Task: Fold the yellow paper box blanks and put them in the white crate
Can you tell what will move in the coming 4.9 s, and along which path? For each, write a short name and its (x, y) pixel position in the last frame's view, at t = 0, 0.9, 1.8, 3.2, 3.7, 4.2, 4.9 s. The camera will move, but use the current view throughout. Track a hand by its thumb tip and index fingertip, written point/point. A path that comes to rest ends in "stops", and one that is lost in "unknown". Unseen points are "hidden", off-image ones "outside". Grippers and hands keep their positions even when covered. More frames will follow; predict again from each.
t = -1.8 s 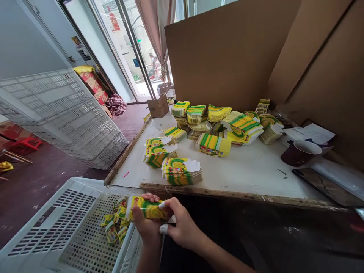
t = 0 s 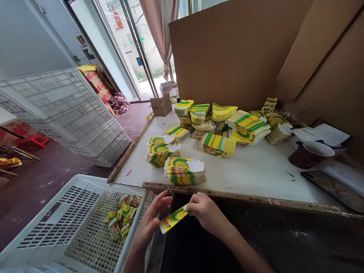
yellow and green paper box: (175, 218) (184, 217) (181, 214) hidden hidden hidden hidden
yellow and green paper box: (183, 165) (183, 165) (183, 165) (165, 192) (165, 206) (161, 207) (164, 209)
left hand: (159, 222)/(168, 196) (189, 226)/(184, 206) (184, 224)/(181, 207) (167, 199)/(168, 189) unknown
right hand: (188, 210)/(182, 216) (181, 219)/(176, 195) (187, 224)/(179, 217) (181, 196)/(179, 188) (172, 214)/(177, 206) (170, 218)/(175, 205) (165, 237)/(174, 213)

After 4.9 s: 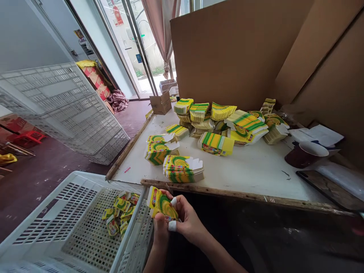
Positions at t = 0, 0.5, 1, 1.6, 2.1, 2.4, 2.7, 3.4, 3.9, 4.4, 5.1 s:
yellow and green paper box: (163, 205) (162, 205) (159, 203) (167, 197) (169, 202) (175, 211) (180, 213) (184, 214) (177, 215) (178, 212) (178, 210)
right hand: (163, 232)/(172, 210) (162, 228)/(169, 209) (166, 212)/(170, 212) (169, 211)/(175, 205) (172, 210)/(180, 212) (187, 205)/(183, 211) (182, 216)/(174, 211) (185, 202)/(175, 193) (176, 224)/(170, 200) (184, 218)/(175, 212) (184, 214)/(180, 214)

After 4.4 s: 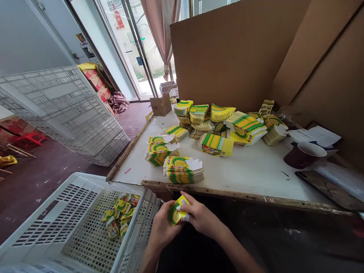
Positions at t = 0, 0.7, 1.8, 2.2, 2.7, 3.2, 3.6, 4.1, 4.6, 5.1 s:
yellow and green paper box: (182, 164) (182, 164) (179, 165) (180, 165) (184, 164) (184, 168) (184, 167) (163, 178) (164, 189) (173, 191)
left hand: (179, 220)/(177, 203) (180, 222)/(179, 203) (157, 206)/(155, 198) (168, 208)/(167, 199) (182, 182)/(185, 159) (182, 181)/(184, 164) (184, 182)/(186, 159) (161, 179)/(163, 164) (155, 187)/(166, 181) (154, 190)/(164, 181)
right hand: (184, 217)/(175, 212) (185, 214)/(180, 214) (185, 169)/(180, 168) (186, 169)/(182, 168) (187, 170)/(183, 168) (188, 174)/(183, 171) (189, 175)/(184, 168) (177, 187)/(179, 178) (171, 209)/(174, 195) (185, 193)/(187, 198)

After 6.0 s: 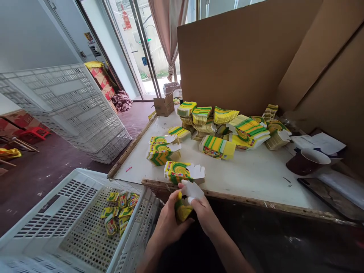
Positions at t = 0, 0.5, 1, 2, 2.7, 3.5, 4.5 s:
yellow and green paper box: (183, 170) (183, 170) (183, 170) (179, 170) (154, 196) (170, 201) (177, 210)
left hand: (188, 219)/(180, 192) (190, 218)/(186, 200) (182, 211)/(178, 195) unknown
right hand: (187, 199)/(179, 183) (187, 192)/(175, 186) (185, 203)/(176, 188) (186, 177)/(182, 168) (168, 214)/(164, 195) (184, 199)/(181, 204) (179, 212)/(169, 195)

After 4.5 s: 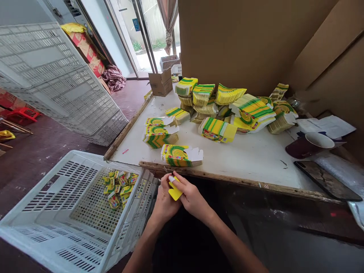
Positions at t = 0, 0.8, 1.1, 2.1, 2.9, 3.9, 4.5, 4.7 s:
yellow and green paper box: (175, 190) (145, 175) (128, 185) hidden hidden hidden hidden hidden
yellow and green paper box: (181, 152) (181, 152) (178, 152) (159, 174) (175, 184) (181, 189) (176, 184) (177, 185)
left hand: (178, 193)/(173, 177) (152, 182)/(140, 172) (139, 182)/(127, 174) (147, 179)/(160, 167) (183, 195)/(176, 177) (181, 196)/(179, 180) (178, 192)/(174, 179) (180, 193)/(177, 180)
right hand: (177, 191)/(167, 176) (172, 178)/(172, 162) (184, 157)/(182, 150) (165, 189)/(164, 176) (182, 183)/(183, 167) (176, 189)/(175, 171) (182, 189)/(174, 179) (183, 191)/(177, 188)

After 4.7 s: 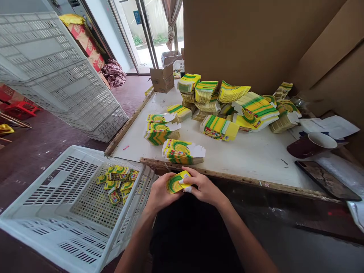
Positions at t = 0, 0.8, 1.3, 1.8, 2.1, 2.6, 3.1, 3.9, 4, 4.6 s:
yellow and green paper box: (179, 182) (120, 179) hidden hidden hidden hidden hidden hidden hidden hidden
yellow and green paper box: (183, 149) (178, 149) (168, 159) (156, 180) (169, 178) (178, 186) (184, 194) (177, 190) (178, 191) hidden
left hand: (181, 191)/(178, 177) (134, 182)/(117, 172) (167, 186)/(168, 169) (147, 180)/(161, 172) (163, 177)/(169, 175) (184, 200)/(180, 175) (186, 202)/(186, 184) (182, 197)/(180, 182) (183, 199)/(181, 183) (143, 181)/(130, 172)
right hand: (184, 188)/(178, 185) (187, 156)/(183, 146) (181, 169)/(175, 154) (165, 200)/(164, 182) (177, 184)/(180, 187) (184, 188)/(178, 187) (183, 186)/(173, 176) (184, 195)/(176, 190) (184, 197)/(178, 194) (188, 155)/(184, 146)

